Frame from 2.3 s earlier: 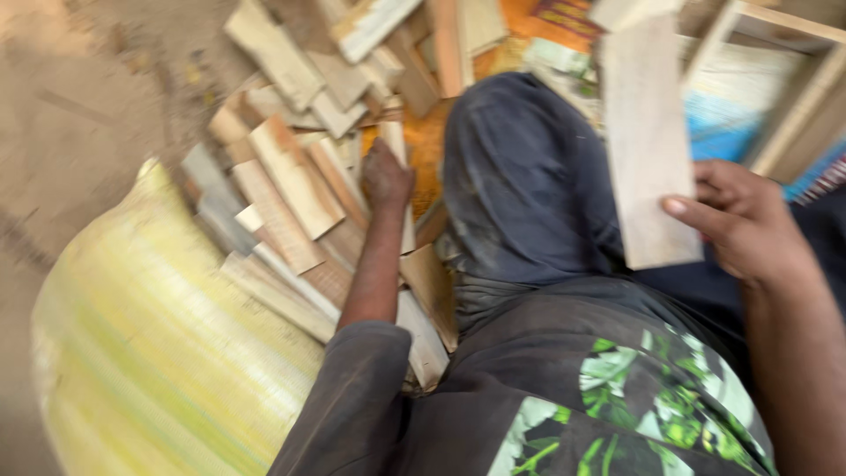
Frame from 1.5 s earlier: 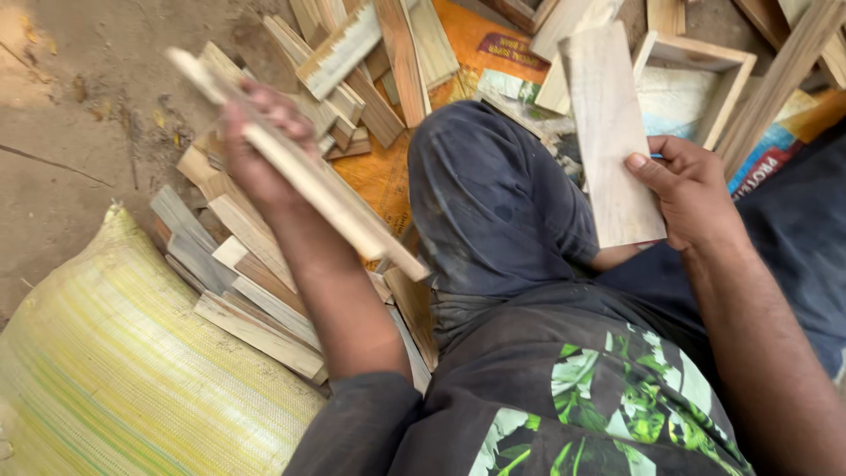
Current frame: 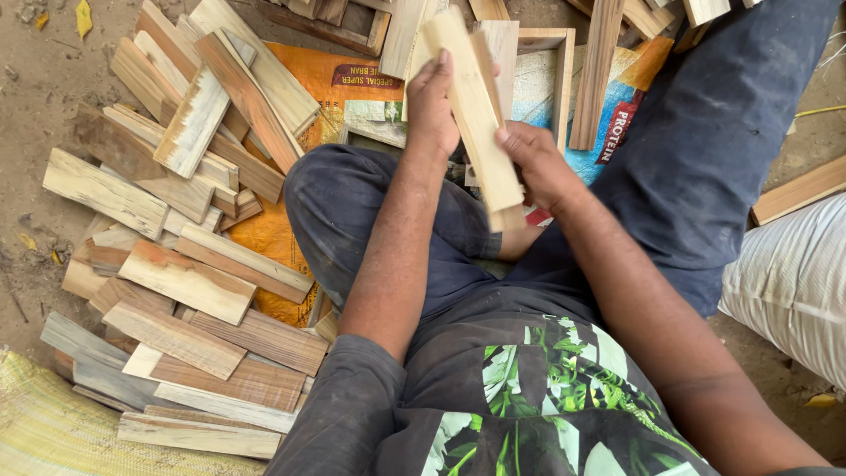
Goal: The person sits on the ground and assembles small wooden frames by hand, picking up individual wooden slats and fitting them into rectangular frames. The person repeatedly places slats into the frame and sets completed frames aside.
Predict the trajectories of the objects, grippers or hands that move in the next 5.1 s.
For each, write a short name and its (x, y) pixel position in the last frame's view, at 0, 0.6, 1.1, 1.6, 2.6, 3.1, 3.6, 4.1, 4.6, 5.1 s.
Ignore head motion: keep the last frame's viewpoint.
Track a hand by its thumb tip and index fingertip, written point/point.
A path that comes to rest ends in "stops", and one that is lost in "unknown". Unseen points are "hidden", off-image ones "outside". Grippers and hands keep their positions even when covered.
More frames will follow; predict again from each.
wide pale pinkish slat: (498, 79) (498, 79) (498, 79) (498, 79) (498, 79) (489, 111) (491, 111) (492, 111) (494, 112) (499, 121)
pale yellow slat: (472, 112) (451, 120) (466, 132) (465, 137) (482, 128) outside (810, 133) stops
two-tone tan and brown slat: (497, 132) (551, 96) (528, 104) (529, 105) (530, 113) stops
narrow brown grained slat: (595, 66) (595, 66) (595, 66) (595, 66) (595, 66) (595, 66) (599, 76) (558, 108) (559, 109) (562, 116)
left hand: (437, 55)/(460, 54) (430, 58)/(440, 73) (481, 76)/(465, 94) (479, 81)/(463, 102) (462, 70)/(474, 77) (479, 114)/(462, 113) stops
right hand: (508, 126)/(490, 132) (554, 106)/(546, 106) (534, 112)/(537, 90) (534, 112)/(537, 90) (508, 135)/(502, 130) outside (604, 69)/(609, 64) (564, 114)/(568, 107) (560, 116)/(568, 111) (558, 115)/(570, 128)

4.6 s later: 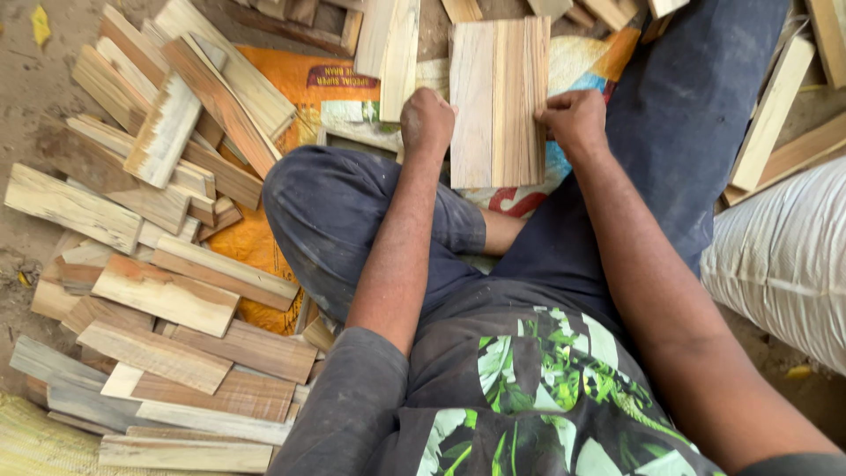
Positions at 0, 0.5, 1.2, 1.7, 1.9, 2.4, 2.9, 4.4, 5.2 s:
wide pale pinkish slat: (472, 106) (472, 107) (471, 110) (469, 108) (470, 108) (471, 107) (471, 107) (468, 93) (430, 24)
narrow brown grained slat: (535, 100) (536, 104) (528, 104) (533, 100) (538, 100) (534, 101) (534, 101) outside outside
left hand: (457, 108)/(448, 116) (462, 109)/(443, 112) (461, 114)/(445, 116) (459, 116)/(443, 120) (459, 116)/(443, 119) (459, 116)/(443, 119) (462, 121)/(444, 124) (456, 93)/(444, 92) (385, 64)/(386, 50)
right hand: (537, 109)/(544, 104) (535, 108)/(547, 121) (521, 116)/(547, 107) (516, 120)/(545, 116) (520, 120)/(551, 111) (533, 114)/(546, 115) (534, 115)/(542, 118) outside outside

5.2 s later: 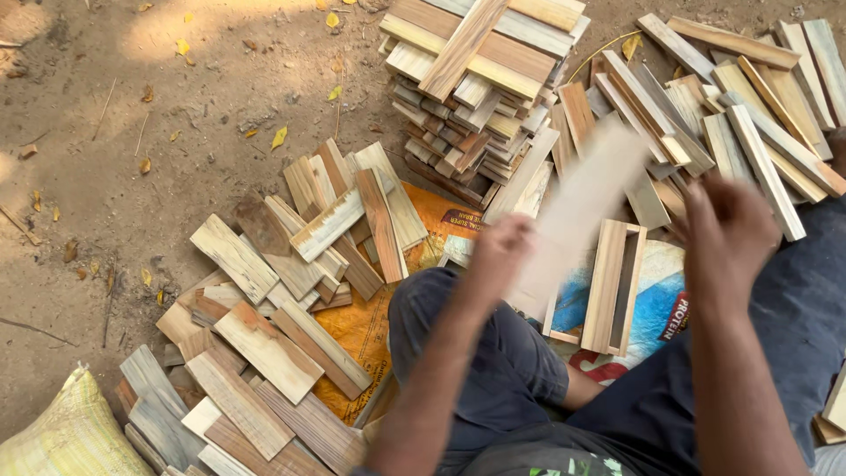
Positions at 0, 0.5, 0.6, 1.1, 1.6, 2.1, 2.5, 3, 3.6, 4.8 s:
wide pale pinkish slat: (575, 218) (421, 7) (431, 8) (435, 17) hidden hidden hidden hidden hidden hidden
two-tone tan and brown slat: (604, 287) (590, 285) (593, 284) (555, 50) hidden hidden hidden hidden hidden hidden
orange and cream slat: (381, 225) (381, 225) (381, 225) (381, 225) (381, 225) (321, 243) (547, 252) (627, 271) (618, 274) (596, 276)
cream slat with dark streaks: (529, 205) (529, 205) (529, 205) (529, 205) (529, 205) (529, 205) (528, 205) (527, 206) (557, 245) (563, 274)
left hand: (531, 233)/(532, 223) outside outside (340, 110)/(343, 104) (382, 249)/(356, 238) (329, 254)/(324, 251) (524, 280)/(520, 277) (534, 252)/(496, 227) (549, 274)/(545, 273) (555, 266)/(553, 256)
right hand: (669, 199)/(679, 194) (592, 287)/(605, 284) (600, 283)/(605, 279) (570, 45)/(581, 27) (536, 111)/(545, 95) (630, 327)/(637, 316) (581, 293)/(570, 283) (634, 274)/(616, 261) (621, 273)/(615, 266) (605, 280)/(609, 263)

